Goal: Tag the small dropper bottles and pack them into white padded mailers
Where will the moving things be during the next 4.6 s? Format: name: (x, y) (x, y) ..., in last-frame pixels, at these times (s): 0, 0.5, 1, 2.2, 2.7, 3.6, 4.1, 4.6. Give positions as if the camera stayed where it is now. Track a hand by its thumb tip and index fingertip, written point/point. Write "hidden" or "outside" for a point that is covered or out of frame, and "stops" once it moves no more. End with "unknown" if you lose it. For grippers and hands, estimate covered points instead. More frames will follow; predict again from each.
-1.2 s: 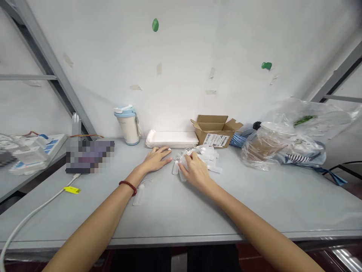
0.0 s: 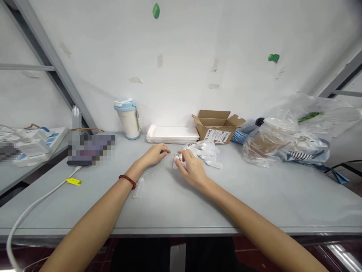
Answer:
small translucent dropper bottle: (138, 189) (138, 188) (155, 181) (187, 155) (188, 156) (188, 157) (189, 158) (185, 154)
small white bottle cap: (168, 152) (157, 148) (158, 143) (187, 148) (189, 152) (188, 153) (190, 154) (181, 152)
left hand: (168, 152)/(172, 154) (162, 149)/(161, 149) (164, 144)/(162, 142) (183, 151)/(183, 151) (185, 156)/(181, 155) (186, 151)/(180, 160) (186, 156)/(186, 160) (183, 149)/(178, 161)
right hand: (176, 158)/(177, 153) (122, 201)/(140, 179) (156, 187)/(155, 177) (186, 153)/(187, 154) (186, 153)/(190, 156) (187, 152)/(191, 157) (187, 153)/(191, 157) (185, 155)/(188, 153)

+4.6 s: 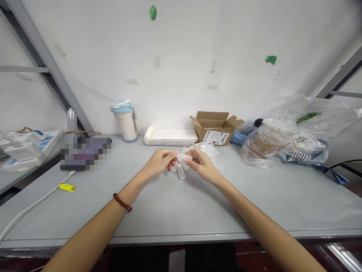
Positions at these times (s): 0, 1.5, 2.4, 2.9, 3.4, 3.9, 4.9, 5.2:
right hand: (183, 159)/(187, 156) (189, 152)/(191, 159) (187, 156)/(185, 158) (188, 153)/(193, 162) (193, 151)/(190, 154) (190, 153)/(187, 155) (189, 155)/(186, 157) (188, 157)/(185, 159)

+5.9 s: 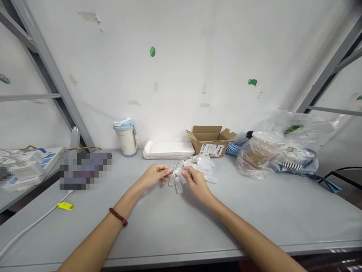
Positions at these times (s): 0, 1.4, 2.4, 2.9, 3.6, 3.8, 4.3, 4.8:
small translucent dropper bottle: (179, 172) (156, 163) hidden hidden hidden hidden hidden hidden
small white bottle cap: (175, 172) (152, 163) hidden hidden hidden hidden hidden hidden
left hand: (173, 168)/(171, 176) (149, 160)/(150, 160) (171, 165)/(172, 169) (175, 167)/(172, 173) stops
right hand: (183, 170)/(180, 172) (167, 193)/(169, 187) (190, 163)/(188, 167) stops

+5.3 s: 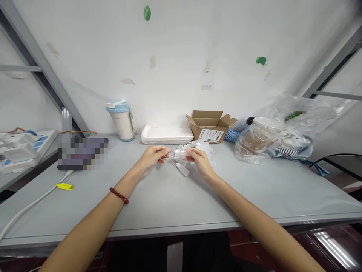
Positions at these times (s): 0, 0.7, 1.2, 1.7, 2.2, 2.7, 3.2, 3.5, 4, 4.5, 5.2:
small translucent dropper bottle: (181, 153) (181, 154) (181, 154) (181, 157) (179, 157) (179, 156) (179, 157) (179, 154) (175, 147) (157, 150) (155, 148)
left hand: (172, 150)/(169, 156) (172, 151)/(169, 157) (172, 151)/(169, 158) (172, 156)/(169, 162) (172, 155)/(168, 161) (172, 154)/(169, 160) (173, 157)/(169, 163) (171, 150)/(170, 158) (166, 147)/(163, 152) (151, 151)/(146, 159) (152, 150)/(149, 148)
right hand: (187, 150)/(185, 155) (188, 149)/(186, 155) (187, 150)/(185, 157) (185, 154)/(183, 161) (184, 154)/(180, 157) (183, 154)/(180, 157) (184, 156)/(180, 159) (184, 152)/(180, 154) (184, 153)/(183, 149) (181, 162)/(178, 161) (183, 163)/(181, 162)

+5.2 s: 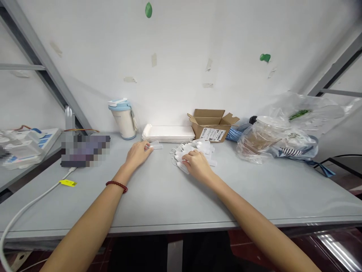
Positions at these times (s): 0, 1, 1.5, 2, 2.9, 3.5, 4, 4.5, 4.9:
left hand: (153, 148)/(150, 146) (168, 152)/(169, 155) (169, 154)/(168, 153) stops
right hand: (184, 161)/(182, 161) (185, 152)/(181, 155) (187, 148)/(186, 156) stops

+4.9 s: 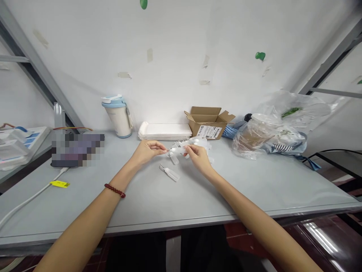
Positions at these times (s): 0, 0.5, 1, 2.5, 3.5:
small translucent dropper bottle: (178, 151) (178, 155) (177, 155) (179, 151) (152, 147)
left hand: (168, 152)/(165, 150) (169, 157)/(162, 154) (170, 157)/(164, 153) (170, 147)/(169, 153) (145, 148)/(143, 153)
right hand: (186, 146)/(184, 156) (184, 150)/(185, 160) (184, 149)/(184, 159) (185, 145)/(184, 153) (173, 166)/(169, 160)

